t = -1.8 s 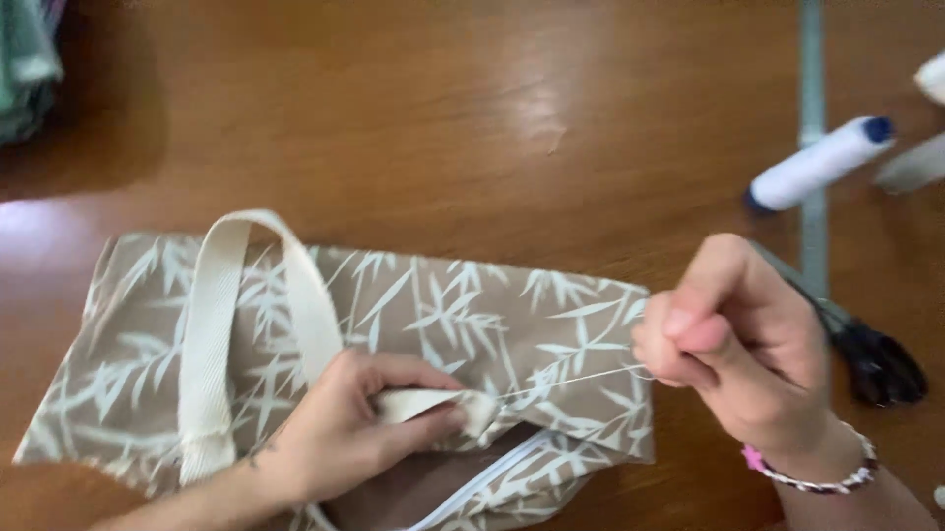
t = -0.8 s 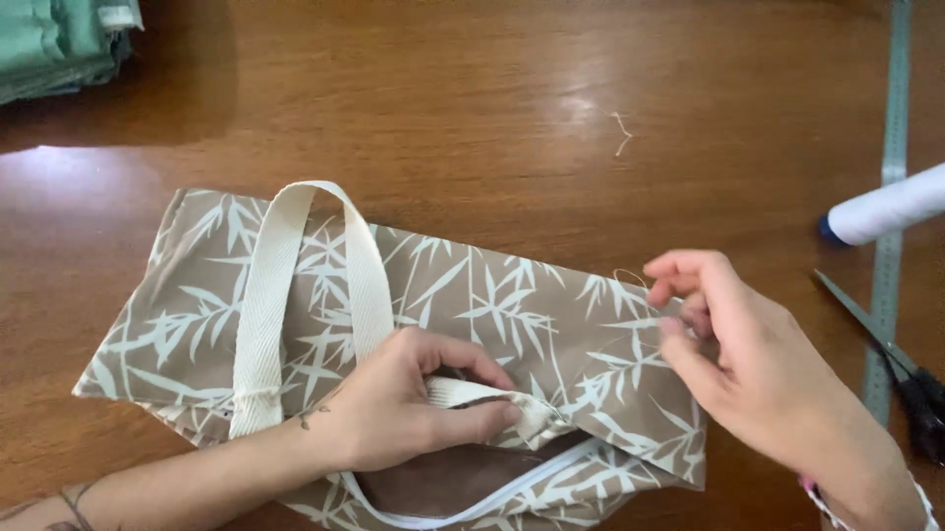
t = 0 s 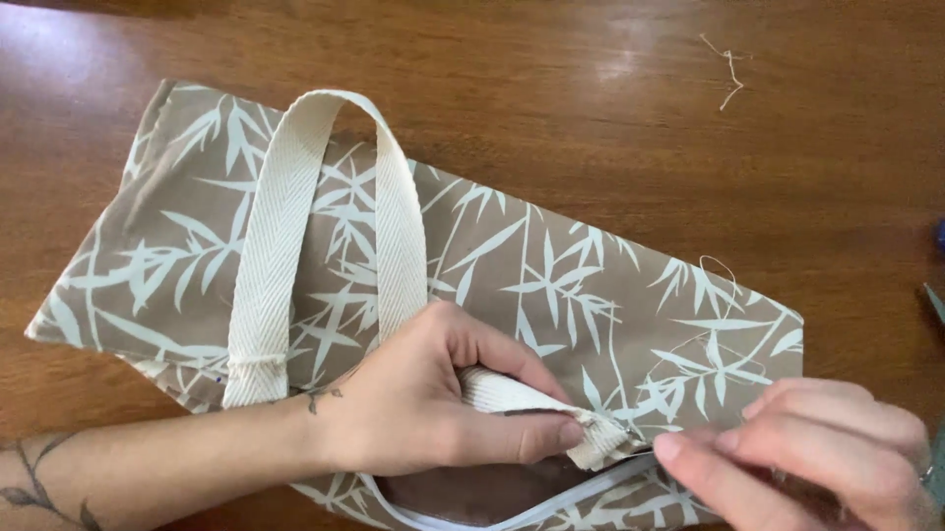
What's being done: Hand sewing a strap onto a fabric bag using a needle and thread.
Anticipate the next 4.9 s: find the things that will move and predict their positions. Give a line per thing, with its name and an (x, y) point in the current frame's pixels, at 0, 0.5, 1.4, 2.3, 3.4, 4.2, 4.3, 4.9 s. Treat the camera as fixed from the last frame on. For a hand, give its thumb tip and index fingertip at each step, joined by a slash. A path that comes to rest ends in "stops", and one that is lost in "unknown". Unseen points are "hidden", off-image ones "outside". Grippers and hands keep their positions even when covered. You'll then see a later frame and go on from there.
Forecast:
sewing needle with white thread: (641, 453) (628, 436) (651, 440) (650, 452) hidden hidden hidden hidden
left hand: (579, 440)/(570, 437) (579, 440)/(576, 439) (577, 439)/(574, 438) (578, 442)/(577, 434) (545, 525)/(552, 501) (577, 474)/(565, 458) (577, 484)/(563, 474) (568, 494)/(555, 477)
right hand: (654, 411)/(671, 438) (632, 417)/(693, 451) (624, 405)/(697, 453) (634, 418)/(661, 472) (856, 459)/(854, 420) (615, 467)/(632, 426) (622, 453)/(641, 432) (613, 436)/(622, 437)

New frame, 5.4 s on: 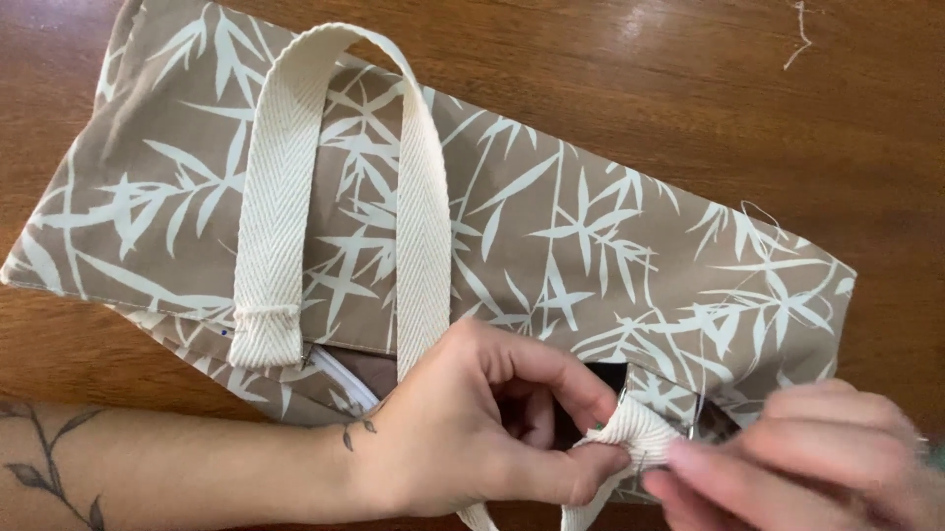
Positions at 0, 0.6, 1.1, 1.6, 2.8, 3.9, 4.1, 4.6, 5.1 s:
leaf-print fabric bag with cream straps: (450, 268) (445, 274) (446, 271) (443, 269) (447, 271) (457, 264) (466, 276) (496, 289) (495, 292)
sewing needle with white thread: (647, 457) (709, 454) (680, 438) (680, 436) (678, 438) hidden hidden (684, 385) (662, 390)
left hand: (620, 464)/(610, 439) (624, 475)/(603, 454) (618, 489)/(606, 468) (619, 490)/(607, 473) (617, 489)/(607, 470) outside/(580, 432) (554, 493)/(627, 458) (673, 456)/(678, 427) (668, 417)/(657, 408)
right hand: (655, 461)/(684, 442) (781, 498)/(790, 497) (669, 437)/(732, 435) (671, 437)/(745, 435) (670, 443)/(747, 435) (652, 448)/(643, 435) (676, 448)/(657, 428) (701, 379)/(718, 349) (677, 357)/(692, 339)

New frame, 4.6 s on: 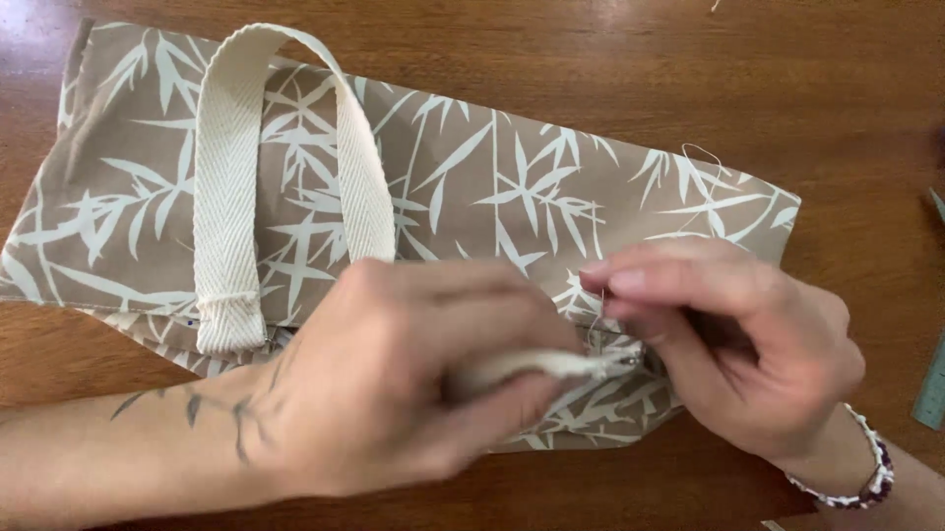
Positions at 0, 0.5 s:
left hand: (568, 370)/(576, 346) (570, 339)/(572, 338)
right hand: (617, 309)/(627, 277) (602, 294)/(612, 275)

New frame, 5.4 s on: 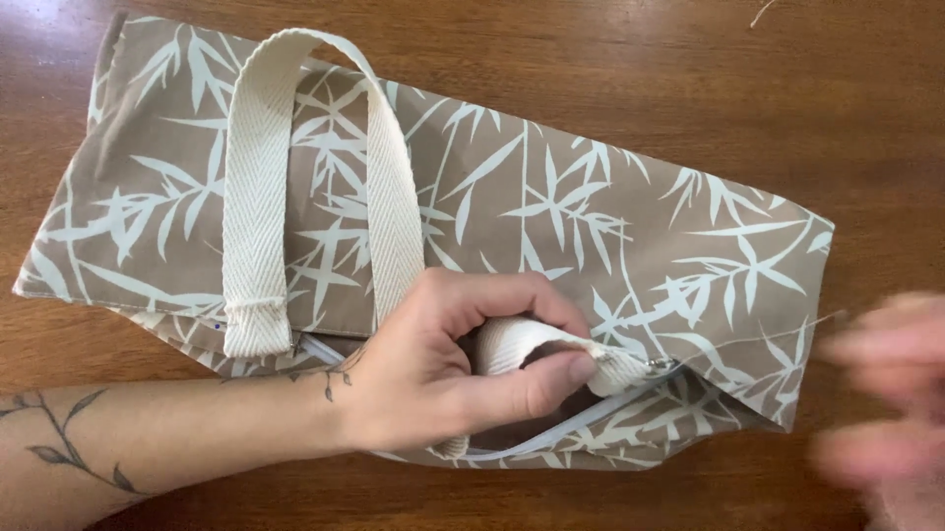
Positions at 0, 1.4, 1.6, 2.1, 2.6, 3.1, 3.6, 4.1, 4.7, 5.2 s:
left hand: (586, 373)/(578, 369) (602, 387)/(597, 388) (600, 381)/(594, 387) (605, 391)/(602, 387) (599, 402)/(603, 391) (601, 408)/(613, 391) (600, 406)/(610, 389) (601, 393)/(604, 401) (611, 408)/(605, 402) (619, 423)/(611, 391)
right hand: (742, 455)/(767, 347) (725, 358)/(698, 361) (749, 371)/(708, 387) (738, 380)/(711, 400) (649, 387)/(659, 353) (637, 391)/(642, 359) (703, 392)/(726, 355) (869, 246)/(905, 255) (759, 447)/(759, 433) (710, 411)/(717, 362)

